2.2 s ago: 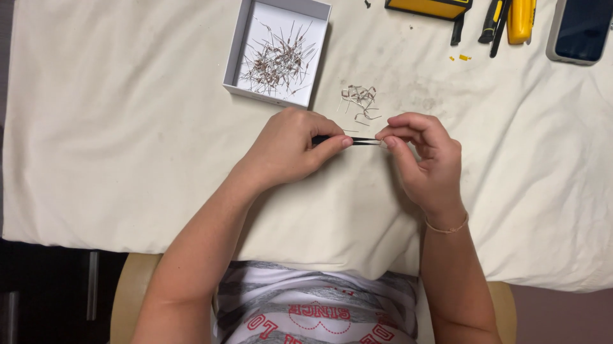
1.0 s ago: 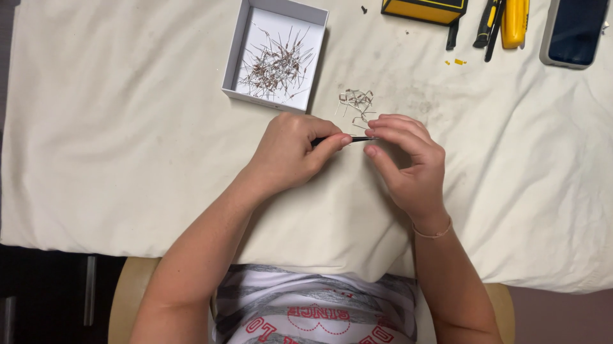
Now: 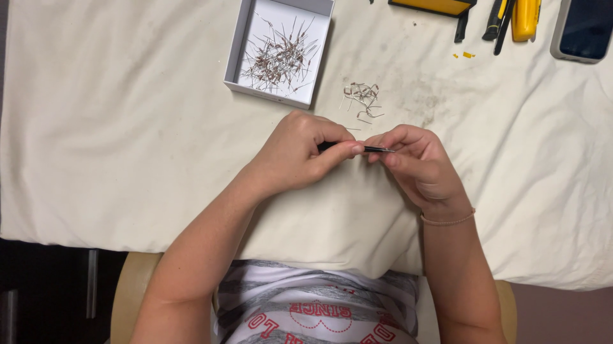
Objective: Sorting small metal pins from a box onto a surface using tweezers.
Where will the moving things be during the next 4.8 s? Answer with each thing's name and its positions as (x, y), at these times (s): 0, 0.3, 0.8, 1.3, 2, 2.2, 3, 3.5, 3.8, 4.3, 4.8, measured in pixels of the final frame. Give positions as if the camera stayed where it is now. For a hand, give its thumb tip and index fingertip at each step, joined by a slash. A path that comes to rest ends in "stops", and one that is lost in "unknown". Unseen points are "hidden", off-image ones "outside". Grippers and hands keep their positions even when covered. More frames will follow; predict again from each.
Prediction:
black tweezers: (356, 148) (355, 143) (353, 141) (352, 144) (364, 154) (363, 155) (362, 139) (361, 135) (357, 130) (368, 140) (333, 103)
thin bent metal pin: (386, 150) (383, 140) (380, 137) (377, 142) (375, 148) (378, 149) (381, 133) (384, 129) (382, 122) (385, 136) (355, 93)
left hand: (357, 145)/(358, 155) (355, 140)/(354, 150) (356, 138)/(355, 147) (353, 140)/(351, 147) (353, 151)/(350, 156) (355, 150)/(351, 155) (355, 136)/(352, 143) (356, 131)/(353, 141) (353, 127)/(350, 136) (361, 140)/(353, 148) (328, 104)/(328, 112)
right hand: (384, 160)/(381, 151) (374, 151)/(387, 145) (371, 146)/(382, 142) (375, 153)/(379, 151) (380, 158)/(371, 155) (381, 159)/(373, 152) (378, 151)/(378, 143) (379, 142)/(379, 137) (376, 142)/(376, 136) (391, 131)/(393, 117) (406, 123)/(410, 102)

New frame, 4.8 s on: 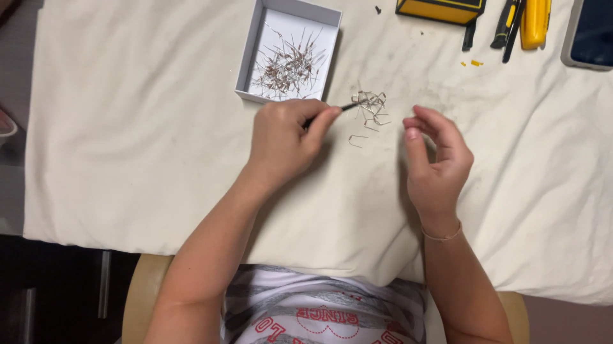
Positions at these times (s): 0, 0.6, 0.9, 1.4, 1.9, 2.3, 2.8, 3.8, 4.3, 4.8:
black tweezers: (340, 110) (322, 103) (346, 134) (355, 149) (353, 147) (353, 145) (357, 147) (361, 139) (363, 137) (371, 145)
thin bent metal pin: (353, 140) (372, 131) (385, 141) (384, 147) (387, 148) (383, 148) (387, 146) (385, 134) (384, 132) (388, 134)
left hand: (335, 111)/(335, 119) (319, 105)/(318, 106) (343, 135)/(345, 137) (352, 143)/(351, 149) (351, 144)/(350, 149) (354, 143)/(355, 148) (357, 144)/(356, 149) (359, 134)/(356, 145) (357, 133)/(355, 144) (364, 142)/(354, 150)
right hand: (412, 130)/(417, 109) (378, 133)/(373, 132) (399, 136)/(389, 139) (391, 140)/(386, 148) (396, 139)/(387, 150) (392, 140)/(384, 147) (396, 139)/(387, 147) (382, 138)/(380, 138) (382, 143)/(377, 134) (388, 138)/(382, 130)

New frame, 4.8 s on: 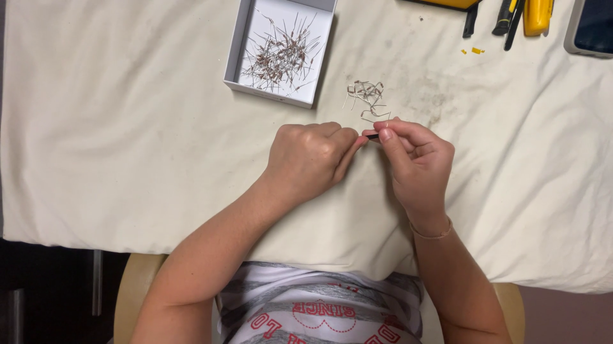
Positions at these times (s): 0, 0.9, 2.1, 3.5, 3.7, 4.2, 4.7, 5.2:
black tweezers: (368, 138) (359, 128) (265, 60) (347, 124) (350, 126) (353, 131) (354, 136) (353, 140)
thin bent metal pin: (364, 116) (364, 116) (366, 113) (387, 125) (387, 126) (384, 130) (384, 136) (381, 139)
left hand: (361, 135)/(351, 144) (354, 124)/(351, 136) (268, 64)/(257, 71) (346, 122)/(348, 123) (351, 126)/(350, 129) (353, 128)/(352, 134) (353, 130)/(352, 141) (354, 132)/(352, 147)
right hand: (385, 130)/(380, 122) (379, 137)/(372, 130) (371, 125)/(369, 119) (405, 121)/(394, 119) (403, 120)/(395, 119) (399, 122)/(388, 123) (393, 125)/(385, 128) (379, 128)/(375, 126)

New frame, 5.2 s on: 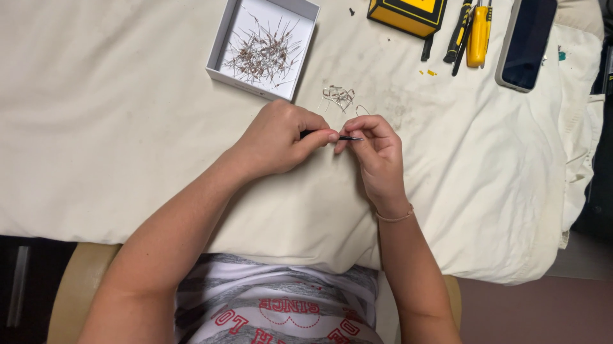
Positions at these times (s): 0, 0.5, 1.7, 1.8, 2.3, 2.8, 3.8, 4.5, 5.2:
black tweezers: (332, 137) (333, 135) (331, 137) (331, 137) (329, 134) (330, 137) (336, 127) (338, 121) (335, 112)
thin bent metal pin: (357, 139) (358, 137) (358, 139) (357, 138) (355, 136) (353, 138) (354, 120) (355, 114) (353, 106)
left hand: (335, 129)/(331, 143) (333, 134)/(330, 143) (332, 134)/(328, 145) (332, 133)/(328, 146) (330, 130)/(326, 141) (331, 132)/(326, 143) (331, 125)/(327, 134) (333, 117)/(330, 127) (330, 111)/(326, 120)
right hand: (354, 130)/(351, 127) (361, 129)/(358, 128) (358, 130)/(357, 128) (357, 130)/(357, 128) (350, 140)/(347, 132) (349, 144)/(351, 139) (351, 128)/(348, 130) (351, 129)/(346, 125) (355, 125)/(353, 115)

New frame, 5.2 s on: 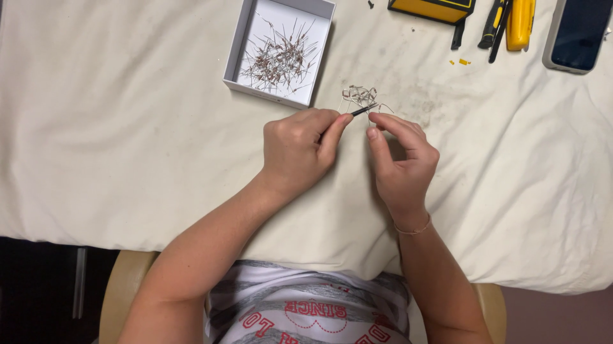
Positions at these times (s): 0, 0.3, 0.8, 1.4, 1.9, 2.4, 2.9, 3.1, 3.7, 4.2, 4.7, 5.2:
black tweezers: (351, 115) (352, 114) (361, 137) (359, 139) (365, 145) (364, 143) (359, 132) (358, 132) (337, 107) (328, 96) (300, 72) (273, 50)
thin bent metal pin: (371, 106) (369, 107) (380, 133) (379, 129) (381, 142) (380, 140) (377, 123) (375, 123) (357, 96) (344, 86) (318, 59) (289, 37)
thin bent metal pin: (384, 108) (384, 108) (384, 108) (384, 108) (384, 108) (384, 108) (384, 108) (384, 108) (384, 108) (384, 108) (385, 106) (396, 105)
left hand: (345, 114)/(343, 123) (345, 114)/(339, 122) (359, 134)/(345, 139) (359, 136)/(342, 143) (361, 141)/(345, 148) (359, 141)/(347, 148) (354, 128)/(349, 141) (355, 127)/(348, 140) (333, 105)/(331, 117) (323, 96)/(322, 108) (296, 74)/(292, 86) (266, 51)/(262, 64)
right hand: (374, 126)/(372, 116) (364, 132)/(364, 125) (381, 135)/(377, 124) (381, 137)/(376, 129) (378, 143)/(379, 133) (381, 141)/(383, 133) (376, 139)/(376, 130) (373, 138)/(375, 131) (381, 135)/(378, 129) (380, 120)/(385, 108) (388, 109)/(387, 107) (398, 109)/(398, 110)

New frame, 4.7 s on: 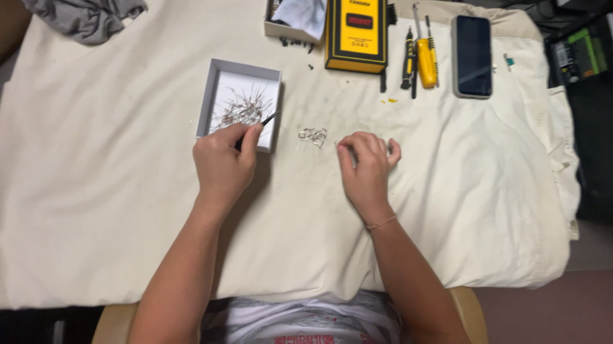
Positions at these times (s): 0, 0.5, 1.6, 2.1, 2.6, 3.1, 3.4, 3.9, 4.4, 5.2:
black tweezers: (261, 125) (237, 110) (260, 125) (311, 162) (311, 166) (310, 169) stops
thin bent metal pin: (274, 114) (248, 100) hidden hidden hidden hidden hidden hidden hidden hidden
thin bent metal pin: (337, 144) (345, 143) (343, 143) (342, 155) (337, 165) (333, 167) stops
left hand: (257, 127)/(255, 137) (231, 112)/(229, 122) (267, 127)/(256, 125) (309, 161)/(306, 161) (311, 165)/(309, 169) (309, 165)/(308, 171) (309, 164)/(307, 171) (310, 172)/(310, 179) stops
right hand: (341, 146)/(340, 145) (350, 145)/(350, 146) (350, 144)/(348, 142) (352, 151)/(352, 150) (347, 158)/(344, 160) (343, 160)/(340, 160) (342, 160)/(339, 160) (339, 164)/(336, 160) (341, 161)/(339, 162) (330, 172)/(330, 168)

